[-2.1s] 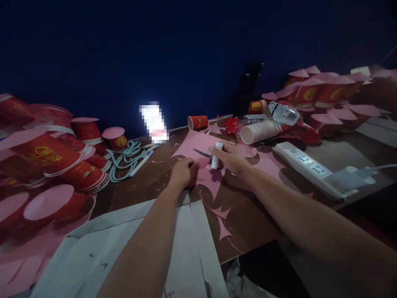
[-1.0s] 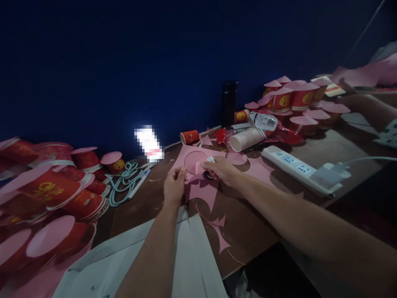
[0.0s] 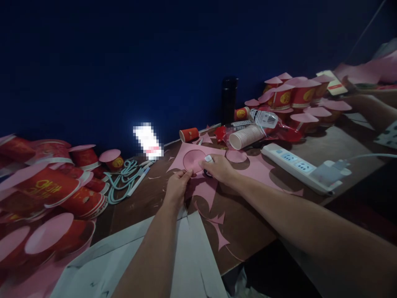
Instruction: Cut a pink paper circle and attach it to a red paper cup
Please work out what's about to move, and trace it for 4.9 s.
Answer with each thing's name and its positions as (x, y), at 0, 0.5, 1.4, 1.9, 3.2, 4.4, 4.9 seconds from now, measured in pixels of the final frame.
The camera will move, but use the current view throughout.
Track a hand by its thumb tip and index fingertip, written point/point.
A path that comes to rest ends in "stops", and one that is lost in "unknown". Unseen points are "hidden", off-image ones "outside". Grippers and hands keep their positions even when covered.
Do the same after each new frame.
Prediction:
pink paper circle: (194, 161) (193, 163) (196, 163) (197, 163) hidden (179, 160) (181, 160)
right hand: (201, 162)/(208, 167) (198, 164)/(202, 165) (196, 167)/(198, 159) (197, 165)/(199, 155) (207, 153)/(202, 154) (210, 145)/(210, 149) unknown

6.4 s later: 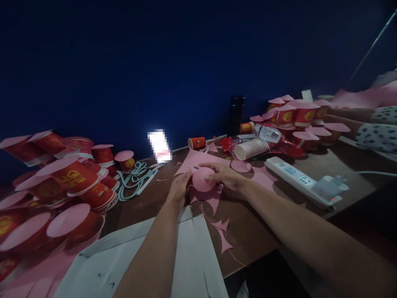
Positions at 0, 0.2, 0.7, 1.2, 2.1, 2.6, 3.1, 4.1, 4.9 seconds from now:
pink paper circle: (203, 179) (204, 180) (203, 176) (197, 174) (173, 169) (173, 168) (174, 169) (187, 171) (190, 176)
black-handled scissors: hidden hidden hidden hidden (208, 174) (207, 174) (201, 169) (211, 168) (214, 161)
red paper cup: (197, 143) (197, 143) (197, 143) (197, 143) (197, 143) (197, 143) (197, 143) (197, 143) (195, 134)
left hand: (191, 169)/(196, 175) (201, 177)/(197, 181) (199, 173)/(198, 177) (198, 173)/(193, 176) (180, 171)/(175, 173) (180, 170)/(175, 175) (181, 171)/(176, 173) (190, 174)/(181, 167) (190, 136)/(191, 139)
right hand: (205, 179)/(199, 165) (204, 178)/(198, 166) (204, 177)/(199, 165) (206, 170)/(202, 165) (213, 174)/(213, 169) (213, 178)/(211, 171) (205, 169)/(202, 171) (211, 174)/(211, 170) (209, 170)/(209, 167)

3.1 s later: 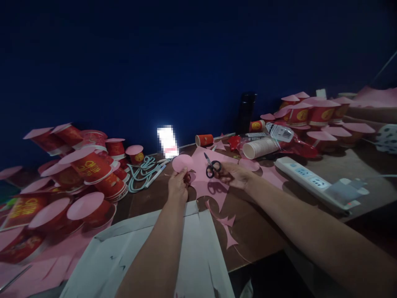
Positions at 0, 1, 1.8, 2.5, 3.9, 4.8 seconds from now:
white glue stick: hidden hidden (230, 166) (230, 166) (220, 159) (211, 167)
pink paper circle: (182, 164) (194, 167) (197, 172) (197, 172) hidden hidden
red paper cup: (204, 141) (204, 141) (204, 130) (187, 164) (185, 176) (196, 181)
left hand: (189, 166)/(184, 168) (197, 170)/(188, 163) (198, 133)/(199, 136) (178, 169)/(177, 172) (197, 175)/(175, 157) (207, 184)/(198, 172)
right hand: (213, 166)/(210, 167) (218, 171)/(218, 167) (216, 167)/(216, 164) (226, 166)/(229, 165) (217, 159)/(218, 159) (208, 172)/(208, 165)

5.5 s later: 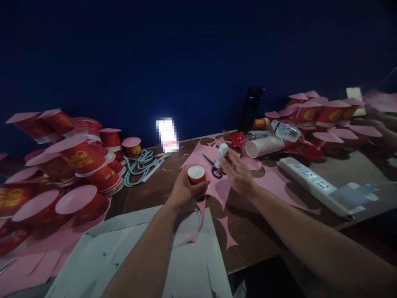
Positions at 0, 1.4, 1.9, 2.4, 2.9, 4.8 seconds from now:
white glue stick: (220, 156) (214, 161) (214, 161) (213, 164) (213, 166) (214, 161)
right hand: (220, 158)/(216, 146) (215, 161)/(213, 155) (213, 163)/(213, 163) (211, 168)/(208, 164) (211, 170)/(209, 165) (213, 165)/(209, 154)

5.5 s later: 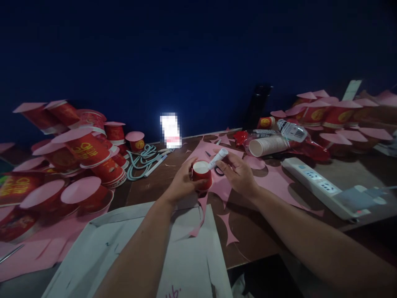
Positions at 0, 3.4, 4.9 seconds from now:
white glue stick: (218, 158) (195, 157) (197, 161)
left hand: (207, 181)/(198, 157) (209, 184)/(205, 167) (208, 183)/(206, 169)
right hand: (217, 162)/(214, 151) (196, 159)/(190, 151) (199, 164)/(194, 153)

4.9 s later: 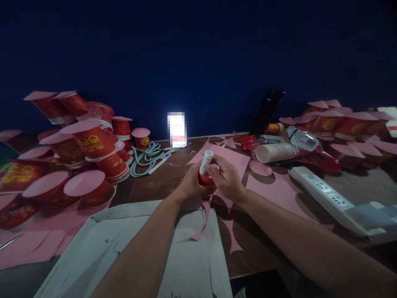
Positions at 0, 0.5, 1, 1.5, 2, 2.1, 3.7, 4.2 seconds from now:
white glue stick: (206, 162) (208, 164) (208, 164) (208, 162) (240, 151) (240, 152) stops
red paper cup: (207, 181) (208, 182) (207, 181) (207, 179) (204, 172) (204, 172) (194, 167) (194, 167)
right hand: (207, 165)/(202, 154) (207, 167)/(203, 157) (209, 166)/(205, 157) (210, 164)/(207, 154) (238, 149)/(237, 150) (240, 149)/(238, 150) (233, 168)/(229, 159) (227, 183)/(217, 168)

